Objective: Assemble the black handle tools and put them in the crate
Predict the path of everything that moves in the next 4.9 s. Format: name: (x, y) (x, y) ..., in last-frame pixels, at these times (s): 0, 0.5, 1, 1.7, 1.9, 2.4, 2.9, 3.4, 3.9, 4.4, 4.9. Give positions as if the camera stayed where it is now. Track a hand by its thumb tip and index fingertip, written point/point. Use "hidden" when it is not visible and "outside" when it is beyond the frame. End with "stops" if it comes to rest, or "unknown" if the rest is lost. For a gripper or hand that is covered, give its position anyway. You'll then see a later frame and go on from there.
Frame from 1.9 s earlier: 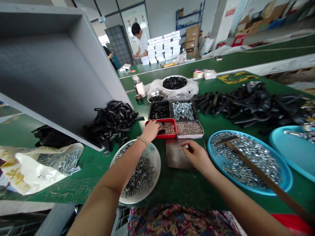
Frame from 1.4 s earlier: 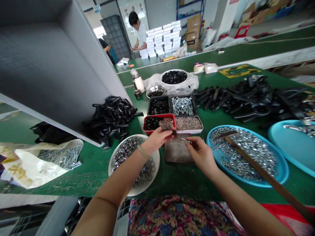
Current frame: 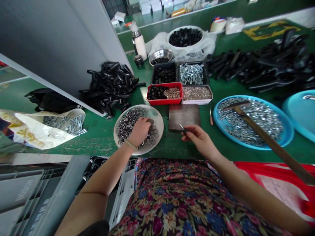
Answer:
silver bolt: (182, 128) (182, 132) (233, 125) (236, 121) (220, 124) (205, 123) (203, 120) (198, 114) (191, 122) hidden hidden
small black plastic cap: (186, 132) (209, 131) (236, 130) (243, 130) (225, 132) (212, 128) (207, 125) (202, 120) (195, 127) (201, 138) (192, 129)
black plastic handle body: hidden hidden hidden hidden hidden hidden hidden hidden (179, 131) (188, 131) (182, 125)
left hand: (152, 126)/(154, 128) (176, 122)/(174, 120) (235, 120)/(229, 114) (231, 115)/(232, 113) (220, 119)/(217, 117) (195, 113)/(205, 120) (151, 97)/(154, 96) unknown
right hand: (186, 132)/(184, 130) (191, 143)/(182, 139) (240, 133)/(235, 124) (246, 132)/(243, 128) (228, 133)/(223, 128) (214, 127)/(211, 124) (209, 127)/(207, 123) (204, 121)/(204, 117) (196, 130)/(193, 125) (204, 138)/(201, 132) (194, 130)/(195, 127)

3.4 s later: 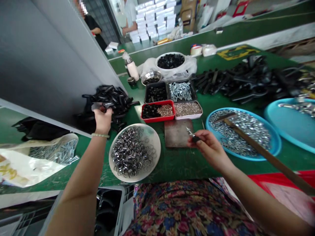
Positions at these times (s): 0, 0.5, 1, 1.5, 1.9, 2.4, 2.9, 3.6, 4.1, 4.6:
wooden-handled hammer: (253, 145) (253, 145) (253, 145) (253, 145) (253, 145) (253, 145) (253, 145) (253, 145) (247, 138) (208, 141)
silver bolt: (191, 134) (185, 143) hidden hidden hidden hidden hidden hidden hidden hidden
small black plastic cap: (195, 139) (190, 148) (197, 158) (187, 149) (180, 138) stops
black plastic handle body: hidden (175, 153) (184, 152) (178, 146) (177, 133) (178, 132) stops
right hand: (197, 140)/(197, 136) (191, 151)/(188, 145) (200, 159)/(196, 151) (189, 151)/(190, 146) (164, 111)/(165, 111) (164, 110)/(164, 109) (165, 109)/(164, 108) (179, 127)/(180, 129) (227, 128)/(229, 123) (195, 128)/(193, 125)

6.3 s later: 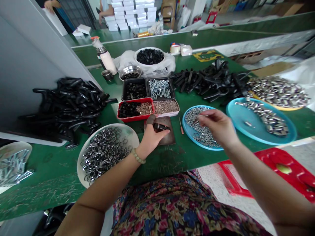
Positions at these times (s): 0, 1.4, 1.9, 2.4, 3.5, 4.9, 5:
black plastic handle body: (159, 127) (161, 130) (163, 140) (159, 141) (157, 158) (153, 136) (153, 136)
silver metal sleeve: (198, 118) (157, 117) (156, 122) (155, 121) (160, 130) (165, 130) (165, 130)
curved black lever: hidden hidden (205, 94) (213, 94) (175, 161) (154, 127) (154, 127)
left hand: (169, 131)/(157, 116) (161, 117)/(160, 119) (160, 123)/(159, 128) (158, 122)/(156, 128) (162, 135)/(159, 139) (147, 108)/(149, 106) (152, 118)/(153, 115)
right hand: (200, 118)/(203, 114) (218, 86)/(220, 87) (207, 84)/(210, 85) (218, 81)/(213, 84) (162, 126)/(164, 137) (169, 124)/(167, 125) (168, 124)/(167, 126)

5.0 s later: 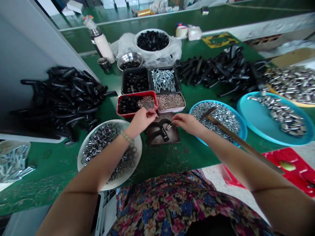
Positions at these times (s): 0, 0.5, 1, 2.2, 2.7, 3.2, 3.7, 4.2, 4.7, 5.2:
wooden-handled hammer: (234, 138) (234, 138) (216, 140) (232, 135) (232, 135) (232, 135) (232, 135) (232, 135) (230, 133) (201, 138)
black plastic handle body: (156, 134) (159, 133) (161, 132) (157, 129) (157, 135) (157, 135) (157, 135) (157, 132) (159, 128) (160, 129)
silver metal sleeve: (169, 127) (169, 126) (169, 126) (164, 123) stops
curved black lever: (158, 124) (161, 123) (163, 122) (168, 136) stops
left hand: (156, 114)/(157, 111) (159, 124)/(160, 124) (163, 132)/(161, 128) (158, 132)/(153, 134) (170, 97)/(168, 98) (170, 94)/(169, 96) (162, 115)/(161, 117) (162, 128)/(159, 127) (161, 130)/(159, 131) (162, 135)/(160, 134)
right hand: (174, 121)/(172, 123) (179, 126)/(175, 118) (198, 125)/(196, 119) (176, 103)/(176, 101) (174, 99)/(173, 98) (167, 119)/(165, 119) (165, 118)/(164, 119) (167, 123)/(163, 121) (212, 119)/(211, 113) (195, 128)/(191, 118)

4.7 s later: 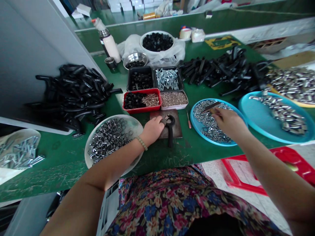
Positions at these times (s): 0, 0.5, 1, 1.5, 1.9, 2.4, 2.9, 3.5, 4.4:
wooden-handled hammer: (231, 127) (204, 130) (186, 128) (192, 131) (199, 123) (203, 127) (203, 133) (199, 132) (232, 136)
curved black lever: (170, 132) (170, 131) (170, 130) (169, 130) (169, 130) (171, 130) (171, 131) (172, 130) (173, 124)
left hand: (164, 125)/(162, 126) (165, 129)/(163, 129) (166, 130)/(164, 131) (171, 96)/(170, 97) (170, 89)/(172, 92) (168, 118)/(167, 119) (168, 126)/(166, 127) (158, 138)/(160, 134) (153, 113)/(153, 110)
right hand: (214, 115)/(213, 110) (198, 122)/(193, 113) (182, 119)/(179, 111) (183, 125)/(178, 113) (188, 117)/(186, 107) (195, 119)/(193, 110) (193, 125)/(191, 116) (183, 127)/(179, 115) (170, 126)/(174, 125)

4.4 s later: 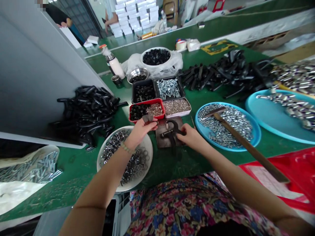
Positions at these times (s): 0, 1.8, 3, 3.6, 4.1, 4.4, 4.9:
black plastic handle body: (169, 135) (78, 172) stops
silver metal sleeve: (167, 126) (83, 158) stops
curved black lever: (178, 132) (87, 170) stops
silver bolt: hidden hidden (190, 133) (223, 147) (228, 141) (244, 140) (231, 140)
small black plastic cap: hidden hidden (194, 137) (227, 151) (232, 148) (250, 144) (238, 149)
left hand: (157, 123)/(157, 120) (131, 105)/(132, 105) (197, 141)/(195, 130) (220, 143)/(221, 143) (232, 137)/(228, 134) (223, 139)/(221, 135) (227, 135)/(226, 131)

